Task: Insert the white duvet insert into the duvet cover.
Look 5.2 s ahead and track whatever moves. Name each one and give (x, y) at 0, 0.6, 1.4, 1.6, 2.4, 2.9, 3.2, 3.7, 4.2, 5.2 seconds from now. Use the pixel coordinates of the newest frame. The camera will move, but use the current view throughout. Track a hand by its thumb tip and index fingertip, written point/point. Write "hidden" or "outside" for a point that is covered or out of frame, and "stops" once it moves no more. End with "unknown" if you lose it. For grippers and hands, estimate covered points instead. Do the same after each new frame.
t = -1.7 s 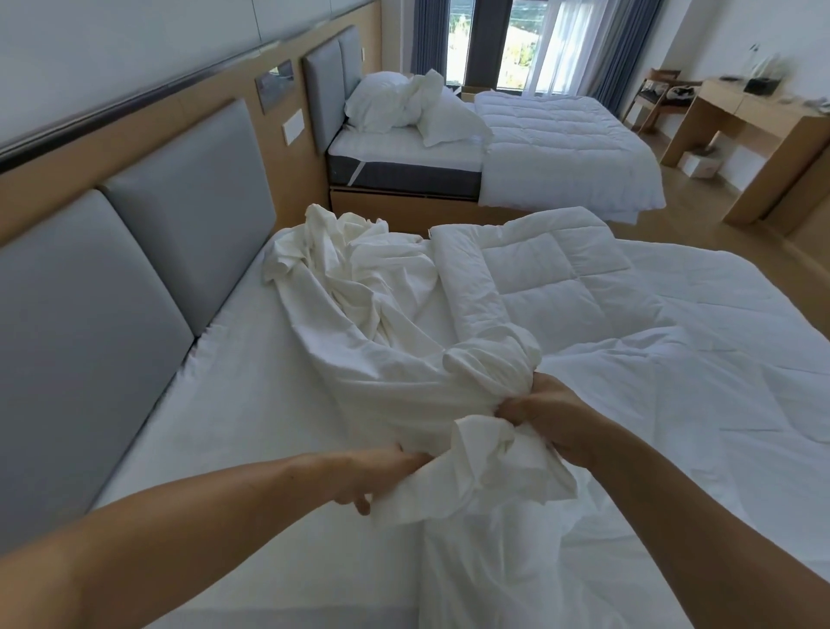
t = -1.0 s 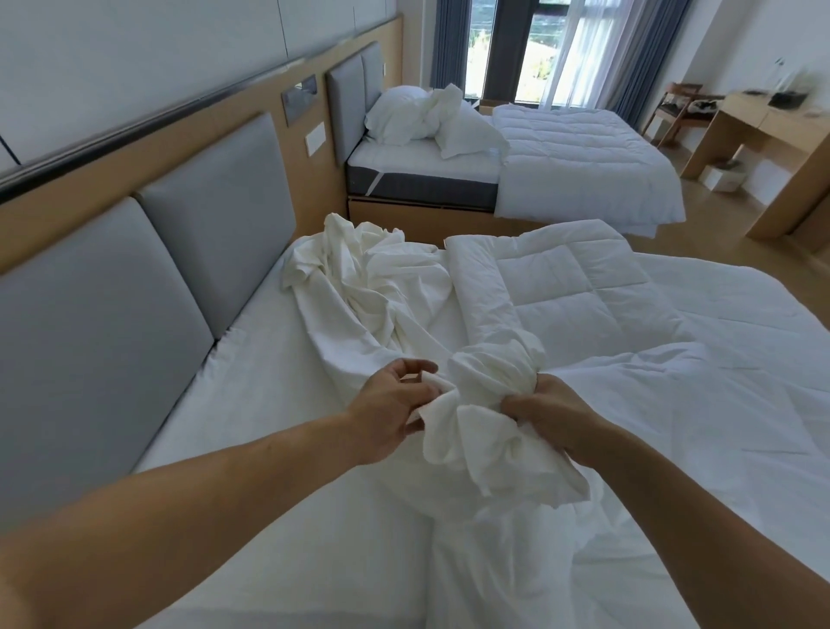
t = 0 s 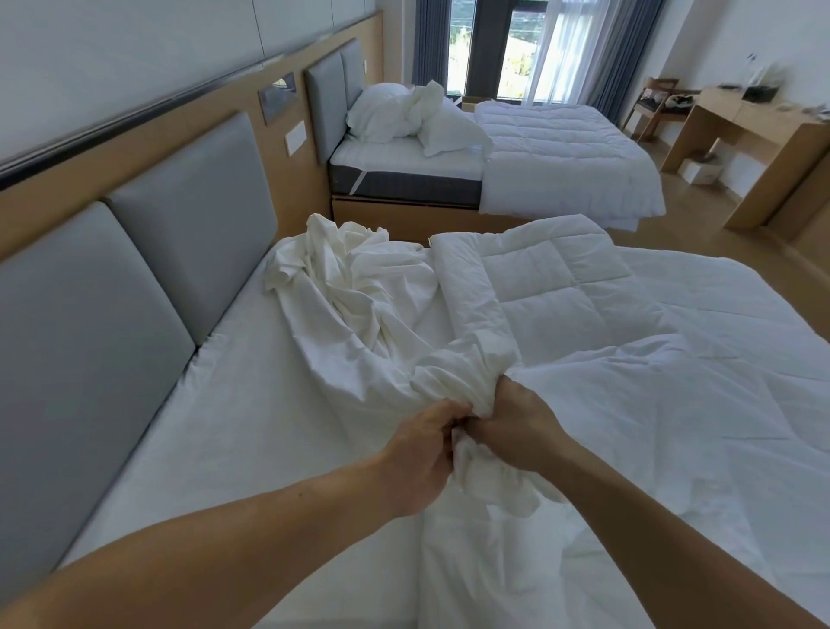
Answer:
white duvet cover: (396, 363) (395, 365) (392, 360) (389, 364) (395, 353) (402, 348) (400, 367) (388, 369) (394, 345) (389, 333)
left hand: (472, 410)/(492, 404) (480, 399)/(491, 407) (445, 384)/(485, 397) (438, 395)/(450, 400) (473, 418)/(459, 405) (473, 404)/(456, 404) (426, 477)/(414, 496) (417, 445)/(413, 428) (472, 421)/(454, 417) (474, 363)/(458, 369)
right hand: (457, 421)/(471, 391) (459, 427)/(461, 396) (446, 422)/(456, 401) (461, 417)/(466, 398) (480, 444)/(476, 420) (504, 470)/(494, 435) (491, 436)/(485, 416) (487, 439)/(468, 417) (494, 447)/(481, 422) (498, 439)/(486, 423)

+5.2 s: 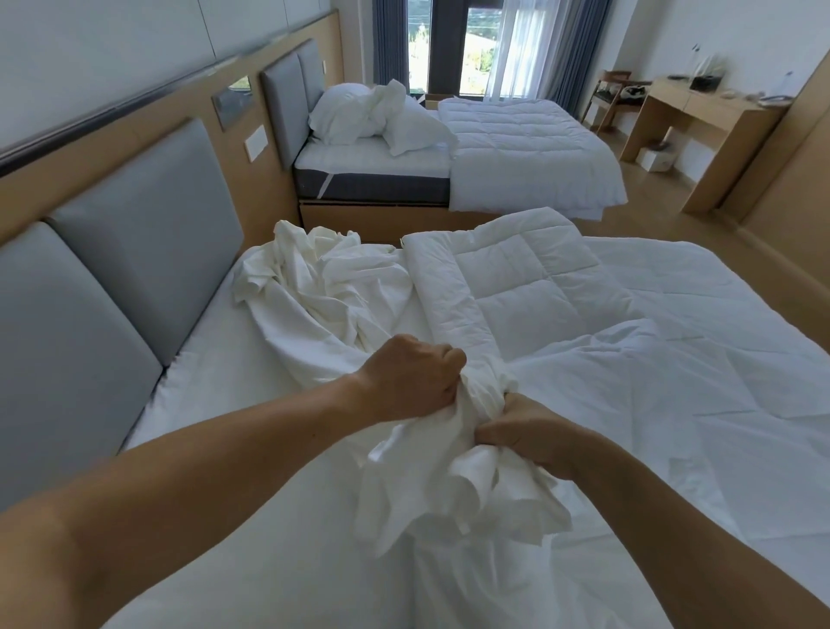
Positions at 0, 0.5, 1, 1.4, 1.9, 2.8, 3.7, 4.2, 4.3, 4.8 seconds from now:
white duvet cover: (361, 344) (372, 360) (375, 366) (373, 365) (375, 364) (354, 346) (366, 352) (376, 368) (375, 374) (371, 377)
left hand: (449, 369)/(433, 375) (454, 408)/(450, 404) (468, 419)/(452, 416) (471, 421)/(462, 412) (469, 419)/(457, 413) (463, 358)/(453, 361) (472, 391)/(459, 392) (459, 418)/(424, 443) (458, 426)/(428, 458) (447, 469)/(445, 421)
right hand: (478, 444)/(466, 427) (481, 456)/(462, 422) (478, 445)/(462, 434) (480, 459)/(471, 440) (489, 453)/(473, 428) (463, 486)/(454, 446) (462, 443)/(459, 420) (466, 445)/(463, 425) (456, 442)/(456, 426) (472, 449)/(455, 435)

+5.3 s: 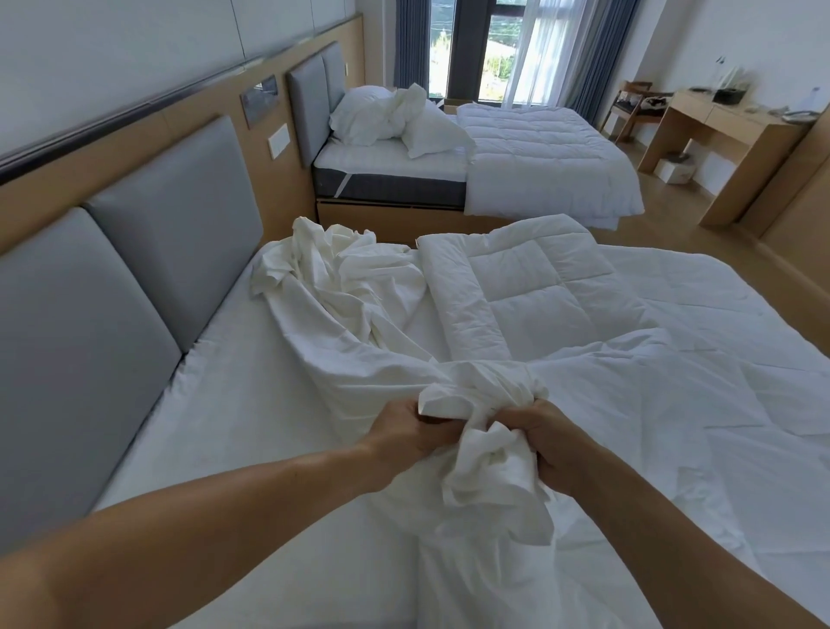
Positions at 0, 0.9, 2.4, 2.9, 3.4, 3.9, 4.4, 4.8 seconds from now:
left hand: (473, 431)/(462, 419) (452, 451)/(444, 453) (474, 434)/(457, 440) (462, 452)/(453, 451) (466, 426)/(453, 445) (463, 413)/(461, 416) (465, 386)/(501, 417) (472, 448)/(464, 414)
right hand: (488, 433)/(475, 423) (483, 426)/(469, 415) (481, 420)/(472, 407) (485, 430)/(472, 413) (476, 421)/(470, 406) (463, 408)/(489, 385) (445, 425)/(463, 397) (457, 428)/(428, 436)

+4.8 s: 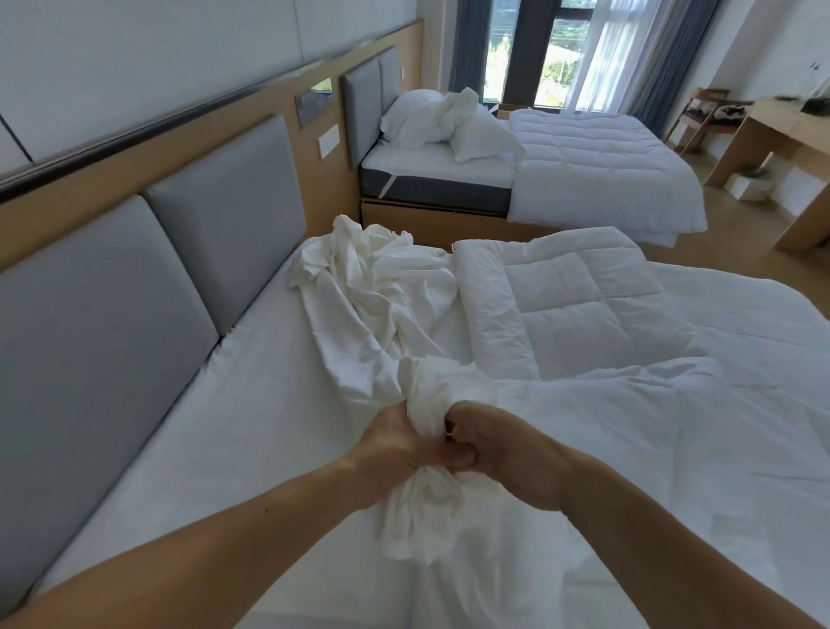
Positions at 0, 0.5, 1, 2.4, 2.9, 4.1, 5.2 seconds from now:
white duvet cover: (399, 363) (358, 360) (290, 350) (267, 346) (364, 352) (358, 454) (315, 352)
white quilted duvet insert: (659, 402) (659, 402) (659, 402) (659, 402) (659, 402) (531, 453) (513, 363)
left hand: (467, 463)/(464, 426) (376, 430)/(383, 408) (307, 436)/(327, 408) (260, 433)/(290, 421) (376, 434)/(388, 420) (324, 601)/(329, 555) (300, 441)/(313, 418)
right hand: (448, 441)/(418, 445) (396, 405)/(388, 338) (294, 337)/(262, 320) (289, 406)/(291, 412) (431, 415)/(436, 412) outside (331, 406)/(339, 413)

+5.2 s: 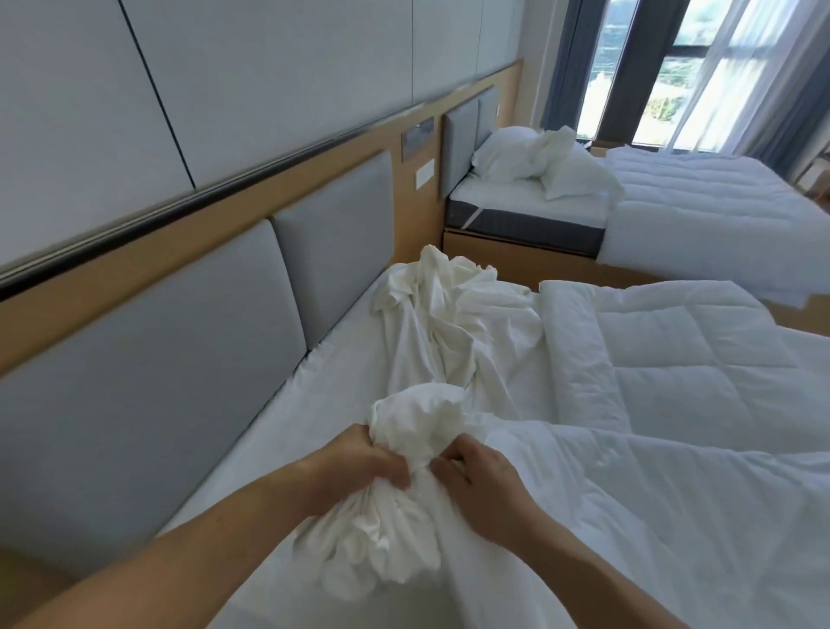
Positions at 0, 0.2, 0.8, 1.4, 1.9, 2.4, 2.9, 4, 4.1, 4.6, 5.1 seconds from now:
white duvet cover: (428, 396) (416, 387) (400, 390) (410, 383) (410, 389) (414, 395) (418, 396) (424, 396) (427, 394) (436, 392) (458, 408)
white quilted duvet insert: (681, 460) (681, 458) (676, 464) (676, 458) (678, 456) (683, 459) (686, 459) (692, 458) (686, 455) (684, 456) (711, 469)
left hand: (408, 490)/(417, 464) (400, 479)/(413, 455) (408, 479)/(422, 456) (400, 465)/(408, 453) (394, 472)/(402, 454) (402, 475)/(416, 455) (400, 474)/(423, 467) (420, 477)/(440, 473) (417, 467)/(437, 464) (433, 415)/(475, 458) (446, 450)/(464, 454)
right hand: (436, 454)/(442, 463) (423, 449)/(430, 454) (421, 447)/(420, 465) (407, 457)/(398, 457) (409, 483)/(435, 498) (410, 473)/(411, 475) (414, 474)/(418, 481) (447, 468)/(446, 461) (459, 453)/(465, 440) (438, 463)/(455, 455) (501, 496)/(495, 486)

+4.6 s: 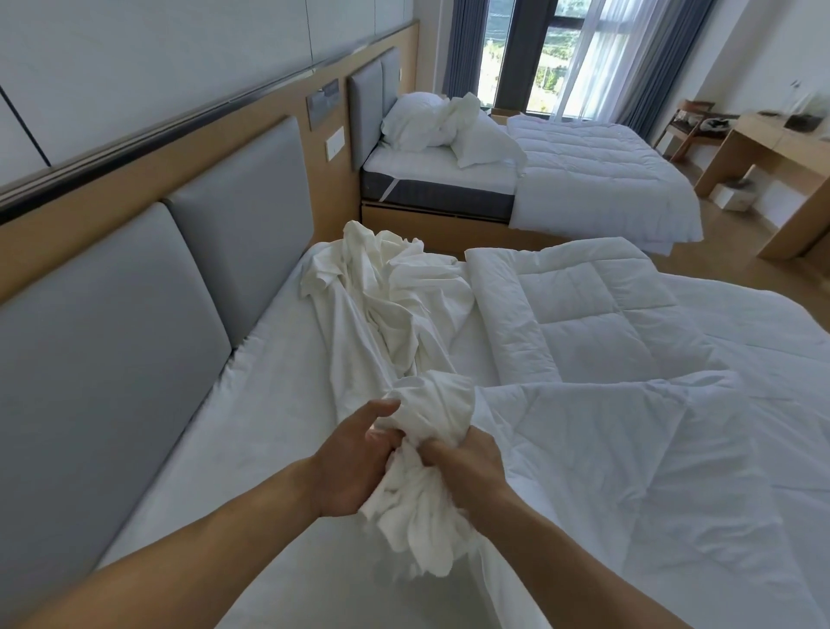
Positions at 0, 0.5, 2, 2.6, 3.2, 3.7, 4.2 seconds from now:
white duvet cover: (402, 379) (424, 391) (459, 400) (445, 404) (449, 408) (443, 401) (462, 395)
white quilted duvet insert: (635, 402) (659, 410) (678, 406) (664, 399) stops
left hand: (405, 403)/(450, 438) (421, 435)/(434, 434) (378, 330)/(389, 329) (402, 369)/(413, 366) (440, 415)/(432, 396) (409, 395)/(415, 390) (456, 399)/(465, 362)
right hand: (416, 450)/(428, 437) (478, 468)/(469, 459) (592, 504)/(586, 508) (464, 450)/(479, 416) (508, 475)/(502, 460) (456, 438)/(461, 451) (466, 439)/(475, 437)

